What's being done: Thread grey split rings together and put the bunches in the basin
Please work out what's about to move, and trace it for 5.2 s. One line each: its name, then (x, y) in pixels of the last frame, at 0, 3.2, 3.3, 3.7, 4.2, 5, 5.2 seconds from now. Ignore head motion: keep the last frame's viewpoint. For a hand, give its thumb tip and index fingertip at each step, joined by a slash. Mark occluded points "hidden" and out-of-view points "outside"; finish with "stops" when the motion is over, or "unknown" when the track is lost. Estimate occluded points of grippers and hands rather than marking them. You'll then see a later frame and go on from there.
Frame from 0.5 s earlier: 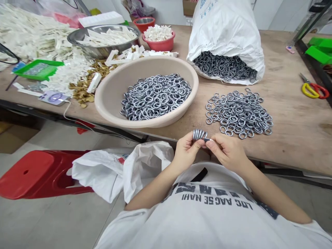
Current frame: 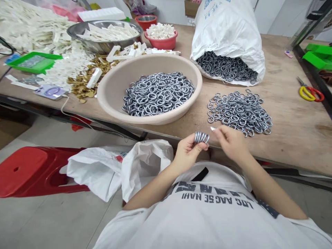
small knife with cream handle: (213, 129) (229, 105) (205, 92) (178, 65) (237, 114) (233, 129) (224, 138)
right hand: (215, 132)/(216, 138) (220, 106)/(219, 107) (196, 100)/(195, 87) (171, 69)/(172, 69) (229, 114)/(227, 116) (225, 130)/(223, 131) (225, 138)/(225, 142)

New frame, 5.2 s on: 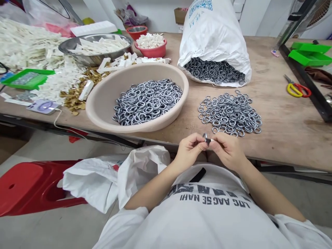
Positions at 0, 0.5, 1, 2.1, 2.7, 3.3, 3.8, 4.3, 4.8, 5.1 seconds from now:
small knife with cream handle: (210, 140) (210, 143) (217, 127) (211, 143) (211, 144) (219, 131) (216, 134) (213, 135) (208, 144) (220, 129)
bunch of grey rings: (205, 137) (207, 139) (196, 133) (204, 138) (204, 141) (201, 138) (205, 140) (205, 139) (202, 139) (201, 142)
left hand: (208, 144)/(205, 146) (209, 146)/(206, 150) (199, 137)/(198, 142) (208, 144)/(206, 148) (208, 150)/(208, 154) (205, 143)/(206, 141) (209, 148)/(207, 146) (208, 146)/(206, 148) (204, 142)/(204, 146) (201, 145)/(204, 149)
right hand: (210, 141)/(212, 145) (211, 141)/(213, 149) (216, 129)/(217, 130) (211, 144)/(213, 150) (213, 140)/(214, 147) (212, 132)/(214, 139) (210, 134)/(211, 145) (210, 137)/(209, 141) (207, 146)/(207, 152) (217, 131)/(220, 135)

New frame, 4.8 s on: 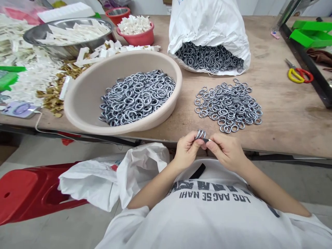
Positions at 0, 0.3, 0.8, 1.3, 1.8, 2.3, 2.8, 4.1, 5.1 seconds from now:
small knife with cream handle: (207, 140) (219, 123) (220, 127) (217, 134) (210, 141) (219, 119) (220, 129) (215, 121) (230, 122)
bunch of grey rings: (201, 135) (200, 139) (196, 129) (204, 137) (203, 136) (194, 131) (197, 131) (188, 131) (213, 122)
left hand: (202, 139)/(203, 142) (200, 142)/(203, 146) (202, 135)/(203, 132) (209, 143)/(211, 144) (206, 142)/(207, 144) (197, 137)/(200, 139) (205, 137)/(204, 133) (197, 135)/(197, 134) (215, 128)/(211, 129)
right hand: (206, 143)/(207, 149) (216, 125)/(219, 129) (214, 127)/(216, 134) (208, 135)/(212, 137) (209, 145)/(214, 150) (214, 122)/(218, 120) (212, 129)/(211, 130) (211, 125)/(210, 123) (224, 122)/(227, 120)

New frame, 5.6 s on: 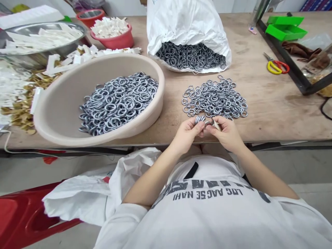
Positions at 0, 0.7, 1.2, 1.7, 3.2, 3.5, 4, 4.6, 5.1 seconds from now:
small knife with cream handle: (216, 125) (211, 122) (202, 133) (185, 119) (201, 122) (204, 125) (199, 134) (196, 136) (190, 111)
bunch of grey rings: (200, 120) (196, 128) (196, 128) (170, 121) hidden hidden hidden hidden hidden
bunch of grey rings: hidden hidden hidden hidden (191, 120) (194, 129) (194, 130) (192, 132) (172, 136)
left hand: (204, 122)/(204, 127) (199, 127)/(198, 134) (197, 127)/(195, 135) (174, 121)/(176, 125) (189, 122)/(190, 127) (196, 134)/(194, 134) (195, 139)/(194, 137) (190, 138)/(193, 140) (176, 135)/(177, 143)
right hand: (207, 127)/(208, 125) (202, 126)/(203, 125) (197, 138)/(205, 140) (173, 123)/(172, 115) (192, 123)/(191, 123) (193, 129)/(192, 128) (196, 136)/(203, 139) (193, 137)/(202, 143) (188, 115)/(192, 111)

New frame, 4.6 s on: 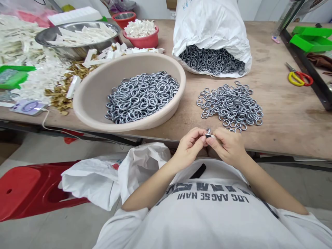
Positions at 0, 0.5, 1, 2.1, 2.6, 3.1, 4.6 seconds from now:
small knife with cream handle: (211, 136) (205, 112) (213, 122) (207, 122) (205, 111) (209, 127) (209, 110)
bunch of grey rings: (208, 132) (188, 134) (194, 133) (203, 135) (186, 133) (203, 134) (192, 139)
left hand: (206, 137)/(208, 140) (192, 133)/(191, 141) (199, 127)/(198, 129) (203, 125)/(200, 138) (190, 125)/(190, 127) (201, 123)/(205, 133) (194, 129)/(198, 140)
right hand: (209, 137)/(216, 144) (203, 115)/(207, 112) (203, 125)/(203, 125) (207, 125)/(210, 131) (202, 114)/(204, 116) (204, 125)/(203, 129) (202, 111)/(207, 113)

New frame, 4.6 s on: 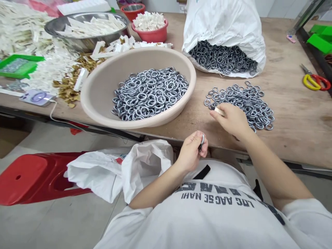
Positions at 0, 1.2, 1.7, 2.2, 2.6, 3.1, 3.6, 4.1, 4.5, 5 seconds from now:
small knife with cream handle: (218, 111) hidden (220, 136) (210, 140) (207, 141) (204, 103) (211, 98) (217, 124) (214, 132) (208, 121)
bunch of grey rings: (201, 141) (209, 135) (209, 137) (203, 136) (203, 137) (194, 138) (189, 138) (206, 125) (208, 130) (203, 137)
left hand: (204, 131)/(206, 142) (208, 124)/(214, 133) (210, 126)/(209, 137) (200, 125)/(203, 139) (201, 126)/(203, 140) (194, 127)/(199, 133) (194, 120)/(195, 128) (208, 116)/(207, 126) (208, 121)/(208, 134) (204, 128)/(201, 140)

